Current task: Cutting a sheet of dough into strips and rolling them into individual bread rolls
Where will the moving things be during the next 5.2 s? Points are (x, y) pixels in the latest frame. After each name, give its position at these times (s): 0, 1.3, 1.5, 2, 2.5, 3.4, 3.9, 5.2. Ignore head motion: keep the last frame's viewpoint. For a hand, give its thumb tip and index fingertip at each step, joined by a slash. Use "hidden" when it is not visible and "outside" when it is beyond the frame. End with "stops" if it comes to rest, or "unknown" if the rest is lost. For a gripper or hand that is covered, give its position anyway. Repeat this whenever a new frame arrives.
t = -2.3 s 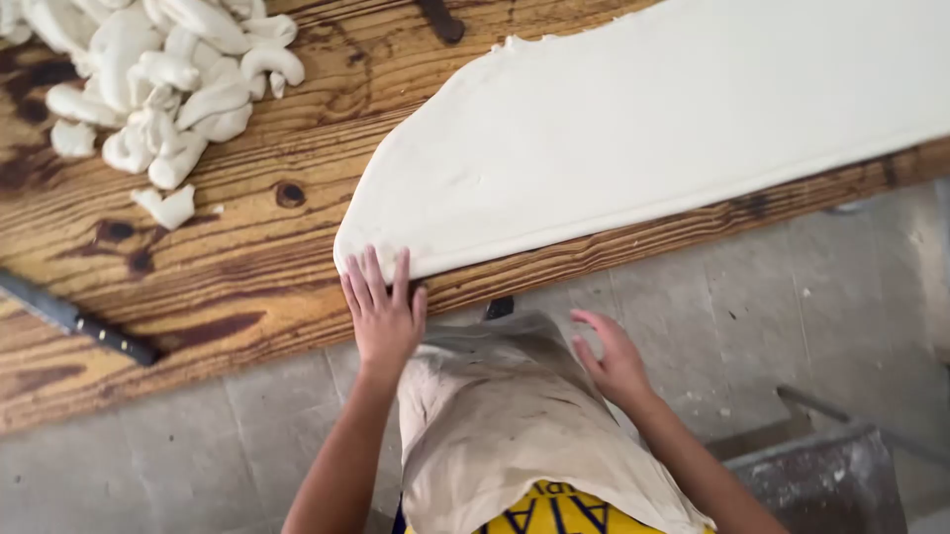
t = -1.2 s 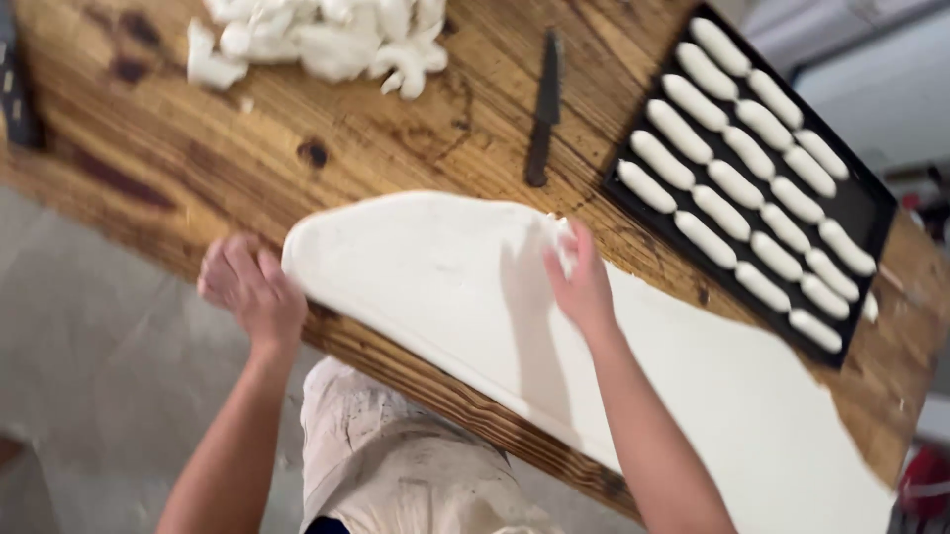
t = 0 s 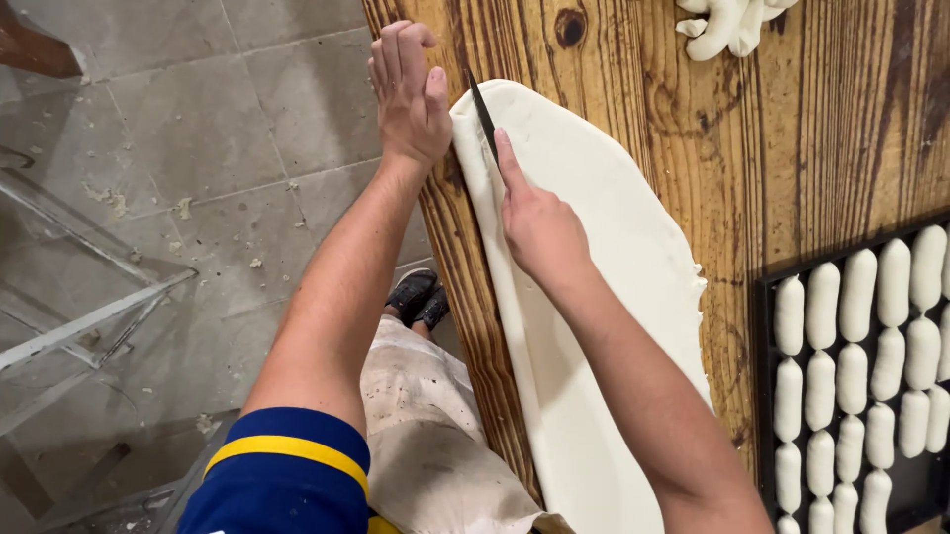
wide-bladed knife with dark brown handle: (488, 128) (601, 507) outside outside outside outside outside outside
left hand: (438, 76)/(433, 56) (483, 302)/(495, 274) (520, 487)/(542, 469) outside outside outside outside outside
right hand: (509, 199)/(499, 133) (598, 532)/(579, 475) outside outside outside outside outside outside

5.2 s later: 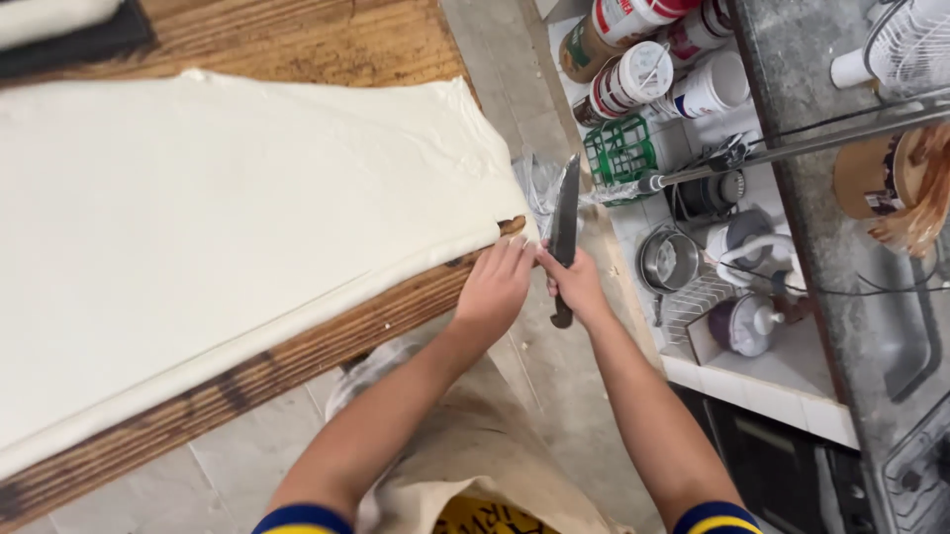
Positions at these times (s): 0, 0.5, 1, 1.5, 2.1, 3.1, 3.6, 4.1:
wide-bladed knife with dark brown handle: (564, 237) (537, 153) (508, 138) (525, 172) (592, 261) (397, 318) outside outside
dough offcut: (528, 231) (538, 245) (538, 230) (535, 239) (533, 237) (375, 331) outside outside
left hand: (524, 262)/(533, 247) (536, 256)/(532, 240) (543, 249)/(541, 246) (535, 261)/(532, 260) (537, 265)/(533, 266) (318, 326)/(357, 295) outside outside
right hand: (538, 251)/(541, 252) (541, 188)/(533, 138) (516, 186)/(500, 125) (533, 199)/(514, 158) (597, 272)/(573, 236) (435, 379)/(401, 291) outside/(179, 524) outside

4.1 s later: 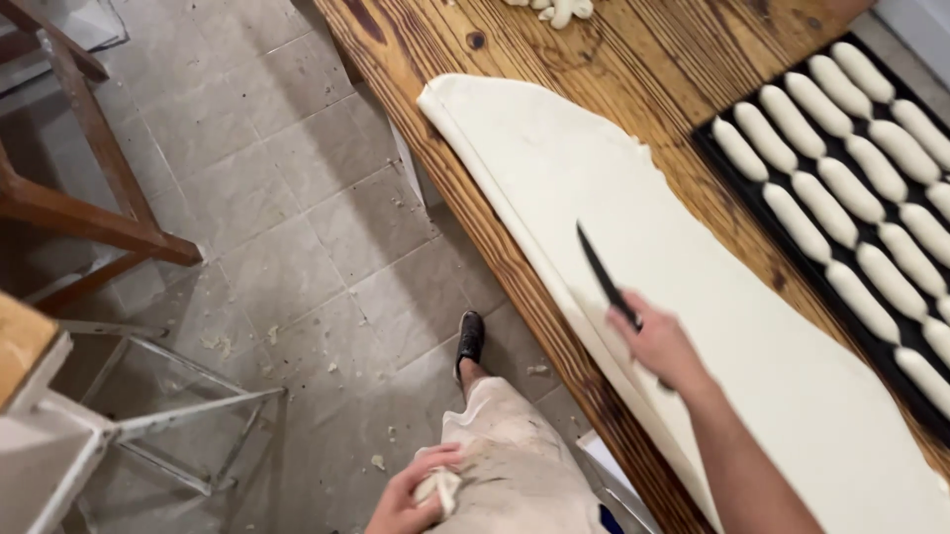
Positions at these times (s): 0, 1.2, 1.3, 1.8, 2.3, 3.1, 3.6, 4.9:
wide-bladed knife with dark brown handle: (613, 294) (588, 43) stops
long dough strip: (609, 363) (609, 363) (609, 363) (574, 387) (599, 410) (540, 413) (541, 397) (530, 379)
dough offcut: (439, 490) outside outside stops
left hand: (450, 497)/(461, 463) (437, 26)/outside (414, 110)/(434, 91) (425, 108)/(438, 119) (412, 130)/(431, 116) (487, 271)/(512, 243) (541, 309)/(552, 298) (674, 493)/(675, 463)
right hand: (610, 313)/(616, 293) (458, 199)/(479, 187) (421, 195)/(452, 178) (449, 186)/(455, 179) (466, 215)/(480, 211) (526, 337)/(543, 334) (574, 367)/(593, 357) outside/(709, 532)

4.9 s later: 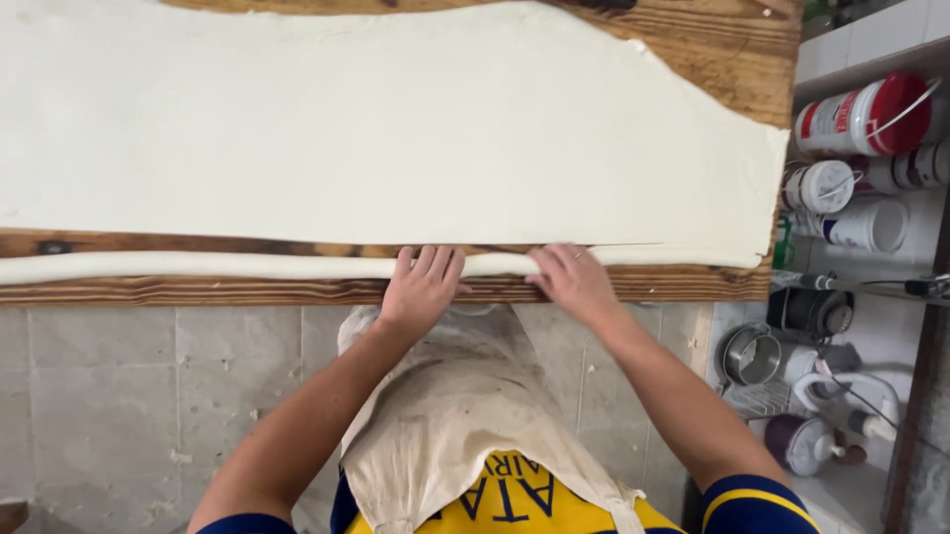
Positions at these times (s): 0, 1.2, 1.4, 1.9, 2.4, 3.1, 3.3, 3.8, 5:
long dough strip: (356, 267) (435, 271) (479, 260) (558, 268) (550, 268) (513, 270) (480, 272) (430, 272) (334, 267)
left hand: (473, 278)/(454, 256) (641, 278)/(644, 262) (655, 270)/(652, 256) (694, 272)/(694, 258) (742, 255)/(737, 203) (693, 319)/(705, 272) (668, 277)/(684, 238) (642, 278)/(636, 228) (478, 341)/(473, 283)
right hand: (530, 276)/(532, 254) (675, 285)/(677, 257) (681, 286)/(683, 252) (729, 282)/(732, 258) (730, 229)/(750, 194) (720, 295)/(711, 264) (731, 257)/(725, 225) (736, 254)/(735, 221) (495, 304)/(499, 265)

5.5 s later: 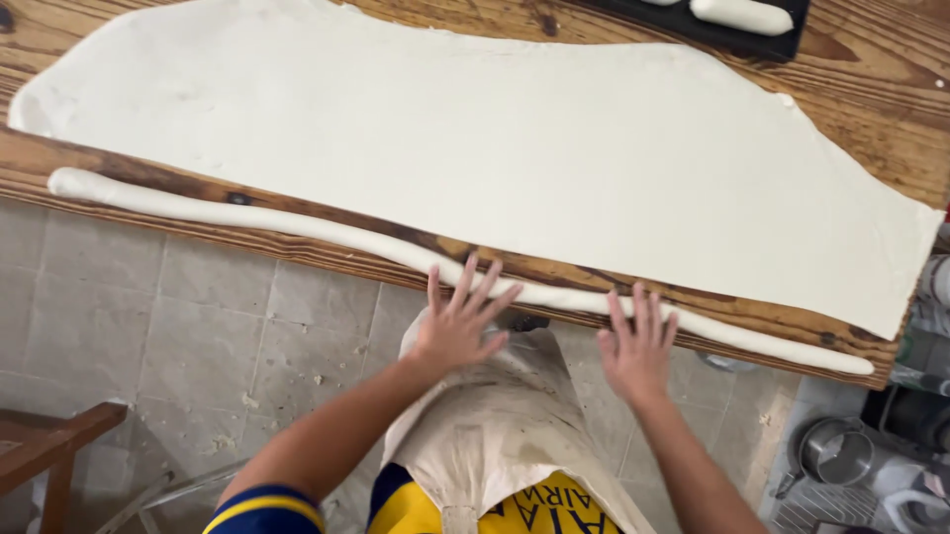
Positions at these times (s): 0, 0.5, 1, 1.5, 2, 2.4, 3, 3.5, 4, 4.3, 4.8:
long dough strip: (460, 276) (477, 268) (484, 252) (459, 248) (354, 228) (309, 218) (316, 238) (316, 236) (284, 219) (207, 216) (116, 205)
left hand: (510, 329)/(523, 280) (451, 268)/(455, 221) (406, 228)/(387, 175) (339, 221)/(326, 171) (230, 237)/(218, 183) (157, 197)/(143, 146) (57, 215)/(45, 165) (40, 192)/(14, 146) (26, 184)/outside (4, 186)/outside outside
right hand: (601, 328)/(609, 291) (617, 305)/(625, 272) (625, 302)/(637, 269) (435, 264)/(429, 227) (256, 251)/(257, 211) (232, 218)/(240, 178) (270, 271)/(265, 239) (300, 266)/(300, 236) (294, 237)/(298, 199) (282, 323)/(294, 309) outside

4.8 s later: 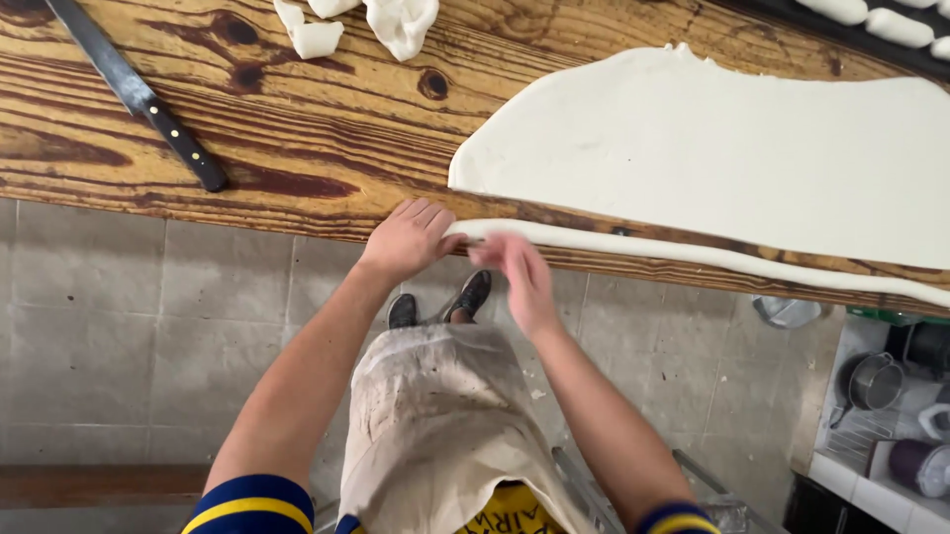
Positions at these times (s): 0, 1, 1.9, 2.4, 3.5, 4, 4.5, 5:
long dough strip: (698, 255) (670, 234) (663, 229) (666, 222) (657, 213) (687, 221) (731, 229) (805, 263)
small tapered dough roll: hidden hidden hidden hidden hidden hidden (397, 145) (455, 175)
left hand: (461, 235)/(445, 224) (455, 239)/(449, 217) (451, 227)/(451, 204) (456, 223)/(453, 194) (452, 219)/(446, 189) (443, 214)/(450, 197) (412, 160)/(393, 127) (527, 237)/(535, 211)
right hand: (513, 244)/(486, 237) (436, 183)/(420, 150) (472, 188)/(433, 178) (444, 155)/(415, 137) (437, 143)/(418, 117) (460, 165)/(444, 137) (467, 278)/(454, 265) (595, 349)/(590, 336)

